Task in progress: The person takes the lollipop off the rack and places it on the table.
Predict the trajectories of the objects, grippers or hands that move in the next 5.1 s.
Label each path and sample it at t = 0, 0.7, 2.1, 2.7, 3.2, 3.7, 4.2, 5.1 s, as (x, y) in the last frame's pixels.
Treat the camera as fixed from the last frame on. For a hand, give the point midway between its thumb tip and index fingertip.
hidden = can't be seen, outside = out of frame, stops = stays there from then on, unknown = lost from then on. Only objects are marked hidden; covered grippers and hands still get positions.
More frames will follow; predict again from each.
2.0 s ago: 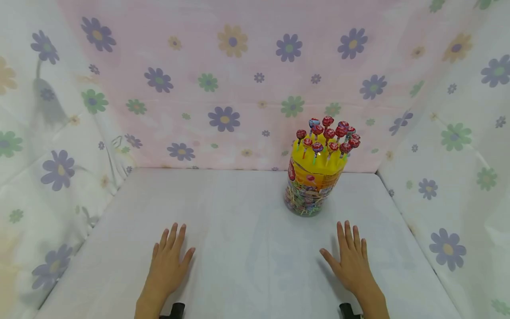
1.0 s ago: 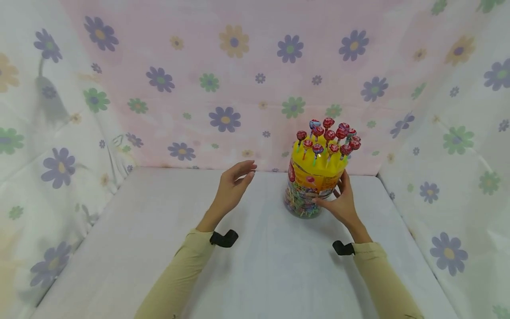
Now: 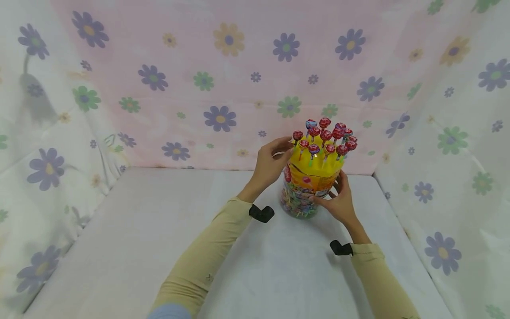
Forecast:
dark red lollipop with green stick: (297, 136) (297, 136) (280, 152) (262, 174) (256, 186) (257, 188) stops
left hand: (287, 144) (291, 140) (275, 154) (257, 177) (252, 189) (253, 191) stops

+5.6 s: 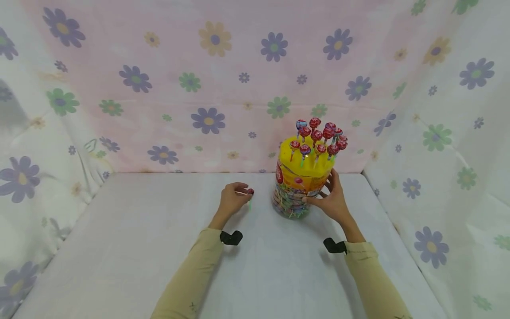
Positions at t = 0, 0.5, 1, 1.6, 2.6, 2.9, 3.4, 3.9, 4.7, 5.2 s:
orange lollipop with red stick: (295, 146) (295, 146) (295, 146) (296, 146) (286, 145) (279, 150) (270, 168) (259, 185) (240, 196) (240, 191)
left hand: (245, 191) (260, 168) (280, 151) (287, 149) (282, 146) (275, 153) (267, 170) (255, 187) (235, 197) (235, 193)

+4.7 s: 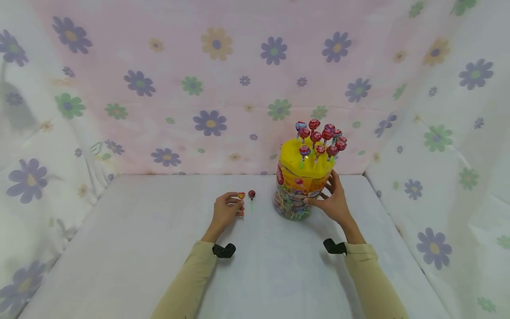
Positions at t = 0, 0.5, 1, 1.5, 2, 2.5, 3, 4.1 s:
left hand: (237, 198) (237, 194) (238, 194) (239, 194) (238, 195) (238, 197) (245, 190) (289, 160)

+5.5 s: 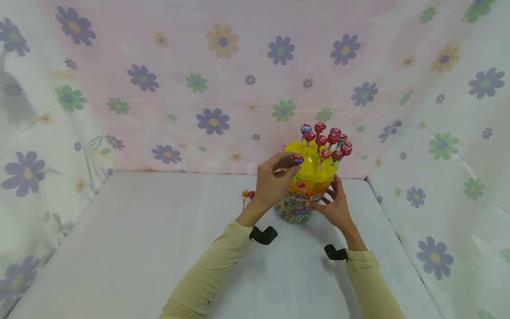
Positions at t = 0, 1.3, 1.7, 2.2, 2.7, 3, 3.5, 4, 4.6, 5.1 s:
purple lollipop with green stick: (297, 160) (243, 199) (241, 202) (237, 197) stops
left hand: (293, 161) (238, 200) (237, 201) (232, 198) (233, 195) (233, 194) (233, 192) (254, 175) (283, 150) (294, 133)

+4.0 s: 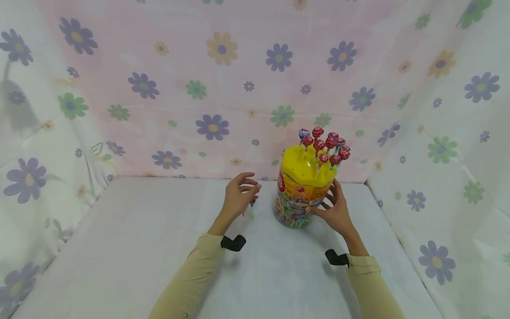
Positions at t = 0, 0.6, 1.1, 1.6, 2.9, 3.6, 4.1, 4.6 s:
blue lollipop with yellow stick: (304, 134) (304, 134) (304, 134) (302, 133) (282, 150) (261, 172) (244, 185) (230, 197)
left hand: (253, 180) (282, 155) (292, 137) (297, 136) (278, 151) (257, 172) (240, 187) (226, 198)

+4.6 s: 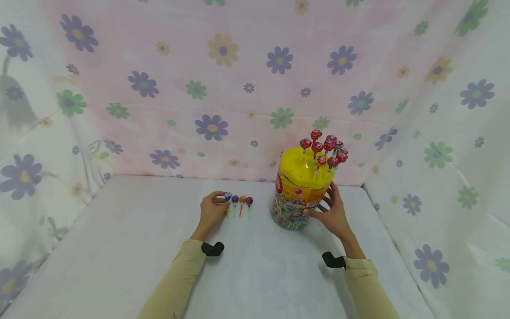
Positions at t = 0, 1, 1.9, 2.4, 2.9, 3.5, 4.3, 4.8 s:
red lollipop with yellow stick: (305, 144) (305, 144) (305, 144) (305, 144) (305, 144) (307, 144) (303, 143) (278, 155)
left hand: (224, 199) (223, 200) (258, 181) (280, 158) (291, 149) (300, 147) (298, 144) (274, 155)

